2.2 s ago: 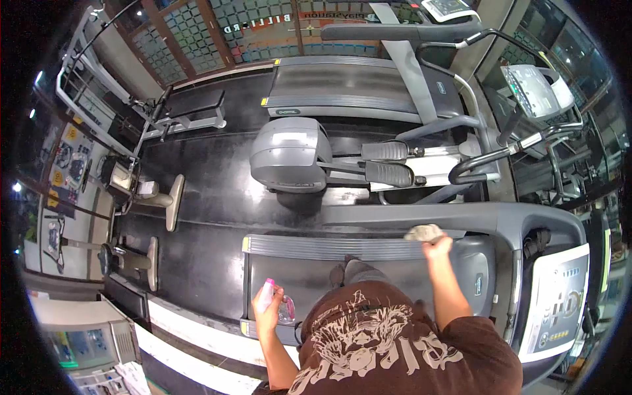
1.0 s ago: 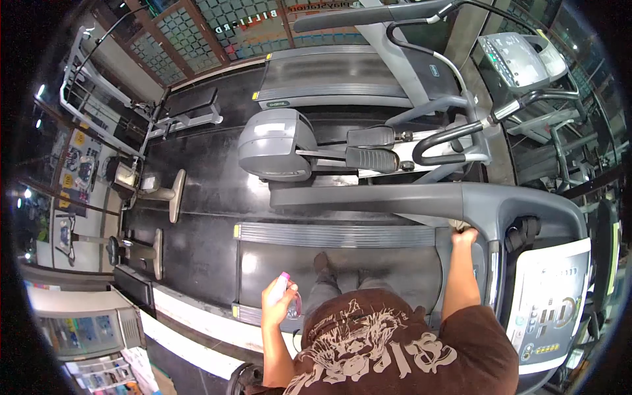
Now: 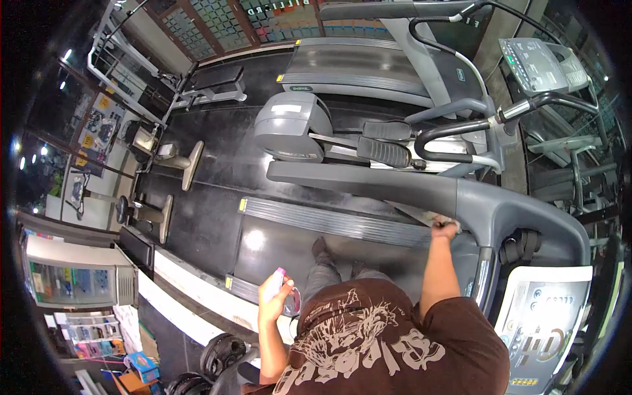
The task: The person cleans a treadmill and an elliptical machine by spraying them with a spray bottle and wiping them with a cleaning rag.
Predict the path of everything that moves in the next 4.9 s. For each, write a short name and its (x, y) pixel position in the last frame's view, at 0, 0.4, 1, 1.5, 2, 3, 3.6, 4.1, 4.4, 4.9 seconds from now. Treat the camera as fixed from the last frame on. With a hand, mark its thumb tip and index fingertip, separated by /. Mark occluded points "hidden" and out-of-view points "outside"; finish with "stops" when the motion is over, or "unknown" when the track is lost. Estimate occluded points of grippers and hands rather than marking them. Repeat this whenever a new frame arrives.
clear spray bottle with pink nozzle: (282, 291) (284, 282) (281, 286) (288, 281) (305, 241) (382, 123) (381, 136) stops
beige cleaning rag: (440, 221) (385, 208) (405, 215) (422, 226) (435, 227) (448, 205) (455, 218) (446, 206) (449, 199) (439, 189)
left hand: (292, 282)/(289, 279) (294, 276)/(290, 273) (291, 279)/(289, 276) (297, 274)/(294, 271) (319, 240)/(316, 235) (383, 120)/(379, 119) (388, 141)/(388, 137) stops
right hand: (452, 214)/(448, 210) (399, 205)/(393, 202) (408, 210)/(405, 210) (432, 217)/(432, 216) (441, 217)/(439, 215) (448, 204)/(449, 210) (454, 214)/(454, 217) (442, 205)/(443, 209) (450, 197)/(450, 202) (432, 193)/(436, 189)

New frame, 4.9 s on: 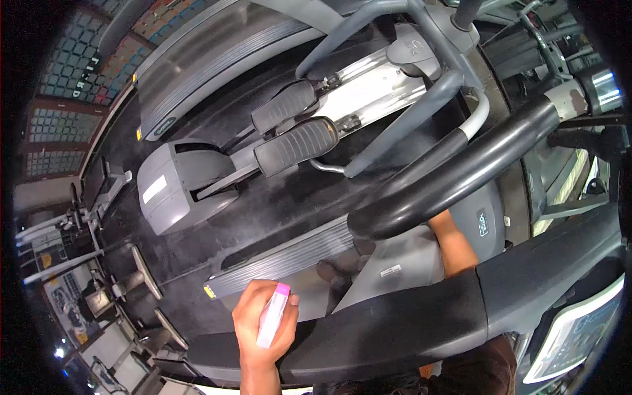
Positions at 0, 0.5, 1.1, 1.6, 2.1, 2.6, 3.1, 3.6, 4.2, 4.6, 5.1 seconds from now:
clear spray bottle with pink nozzle: (274, 313) (269, 307) (253, 311) outside outside outside outside outside outside outside outside
beige cleaning rag: (426, 230) (402, 262) (410, 307) (417, 383) (231, 345) (327, 365) (276, 365) (532, 352) (570, 334) (551, 329) (519, 375)
left hand: (291, 297)/(285, 293) (288, 292)/(280, 286) (271, 301)/(261, 297) outside outside outside outside outside outside outside outside
right hand: (404, 198)/(406, 185) (405, 274)/(395, 269) (463, 271)/(466, 265) outside/(393, 388) (209, 370)/(219, 359) (361, 377)/(361, 360) (284, 376)/(288, 349) (537, 355)/(549, 340) (569, 342)/(576, 327) (544, 340)/(559, 318) (514, 385)/(526, 368)

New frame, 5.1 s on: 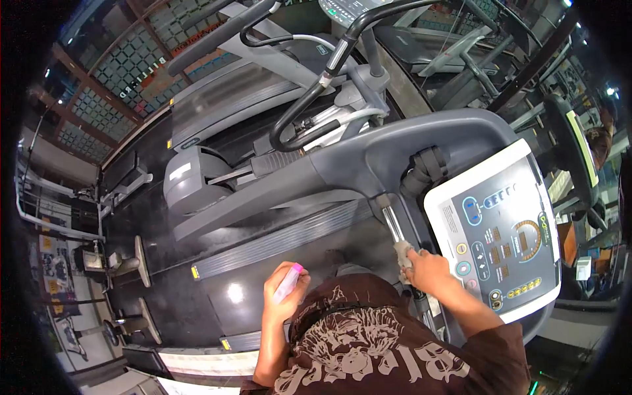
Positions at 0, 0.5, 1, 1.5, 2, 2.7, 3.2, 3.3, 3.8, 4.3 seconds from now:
clear spray bottle with pink nozzle: (288, 282) (286, 319) (279, 321) (284, 322) (283, 318) (262, 321) (265, 318) (266, 317) (270, 319) (279, 328)
beige cleaning rag: (404, 257) (393, 237) (404, 243) (400, 270) (373, 215) (389, 239) (387, 213) (396, 230) (392, 231) (389, 251)
left hand: (306, 279)/(304, 273) (303, 317)/(301, 311) (296, 318)/(292, 313) (301, 318)/(297, 314) (299, 317)/(296, 311) (277, 317)/(273, 313) (280, 314)/(276, 309) (281, 313)/(277, 308) (285, 315)/(281, 311) (294, 324)/(290, 319)
right hand: (405, 270)/(411, 251) (394, 251)/(405, 235) (404, 250)/(415, 226) (403, 283)/(408, 265) (383, 221)/(384, 204) (393, 246)/(402, 231) (384, 225)/(402, 214) (391, 243)/(412, 234) (388, 232)/(402, 219) (388, 265)/(387, 255)

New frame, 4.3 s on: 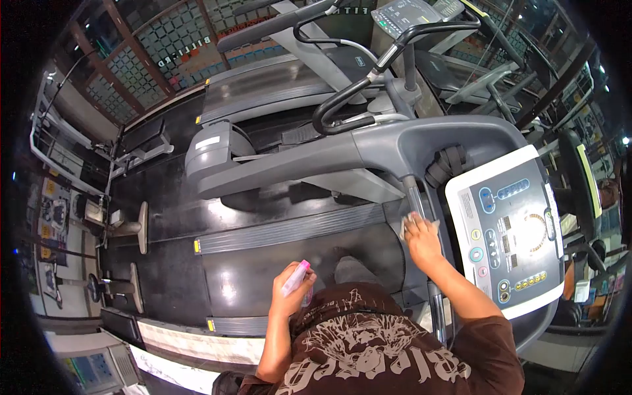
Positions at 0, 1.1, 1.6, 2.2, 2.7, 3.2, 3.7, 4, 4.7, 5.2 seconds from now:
clear spray bottle with pink nozzle: (297, 279) (282, 219) (291, 114) (309, 95) (309, 92) (301, 104) (280, 105) (280, 111) (282, 129) (278, 130)
beige cleaning rag: (411, 226) (404, 187) (410, 68) (418, 22) (376, 69) (365, 77) (351, 83) (347, 85) (336, 89) (316, 150)
left hand: (314, 277)/(311, 272) (295, 214)/(292, 211) (301, 112)/(296, 110) (318, 94)/(314, 92) (321, 93)/(317, 90) (305, 99)/(303, 100) (283, 97)/(280, 100) (289, 105)/(282, 107) (291, 125)/(284, 124) (286, 128)/(278, 123)
right hand: (409, 239)/(409, 231) (400, 185)/(407, 176) (410, 62)/(417, 54) (421, 22)/(420, 15) (358, 75)/(356, 73) (339, 83)/(340, 83) (323, 89)/(325, 89) (320, 92)/(321, 91) (310, 102)/(312, 102) (312, 156)/(313, 158)

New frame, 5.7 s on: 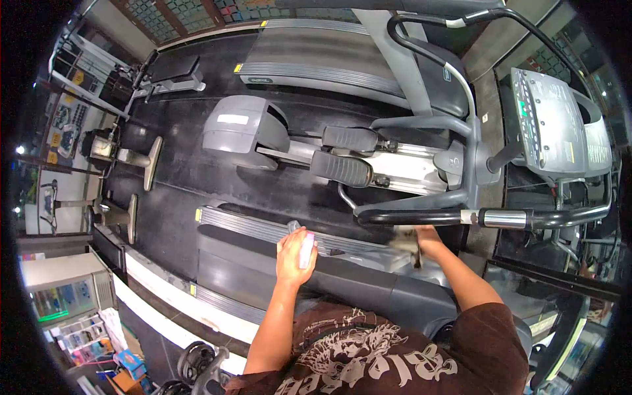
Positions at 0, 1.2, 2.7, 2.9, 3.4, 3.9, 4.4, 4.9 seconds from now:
clear spray bottle with pink nozzle: (304, 247) (301, 247) (305, 238) (306, 235) (308, 233) (305, 242) (303, 244) (301, 247)
beige cleaning rag: (407, 243) (429, 230) (461, 216) (465, 211) (468, 213) (448, 211) (391, 228) (407, 232)
right hand: (409, 226)/(411, 230) (432, 232)/(426, 226) (467, 207)/(476, 207) (470, 202)/(479, 203) (468, 208)/(474, 209) (442, 214)/(447, 211) (388, 224)/(390, 216) (418, 251)/(408, 232)

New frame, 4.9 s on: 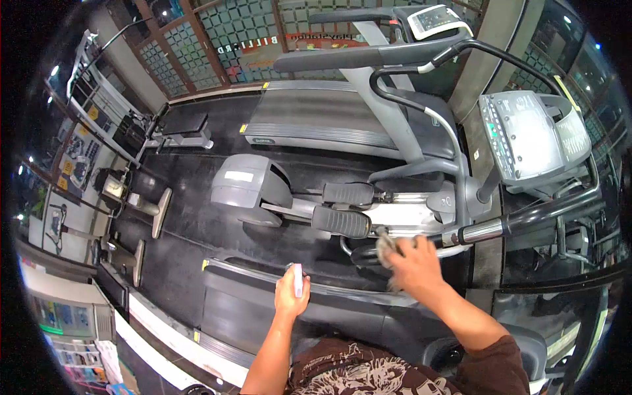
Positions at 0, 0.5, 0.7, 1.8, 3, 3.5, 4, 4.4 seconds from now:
beige cleaning rag: (387, 254) (423, 242) (418, 241) (389, 235) (447, 236) (542, 203) (450, 247) (581, 193)
right hand: (400, 271)/(387, 254) (393, 246)/(388, 241) (378, 247)/(374, 244) (390, 249)/(384, 246) (435, 253)/(437, 249) (542, 217)/(549, 204) (452, 262)/(450, 255) (584, 185)/(586, 184)

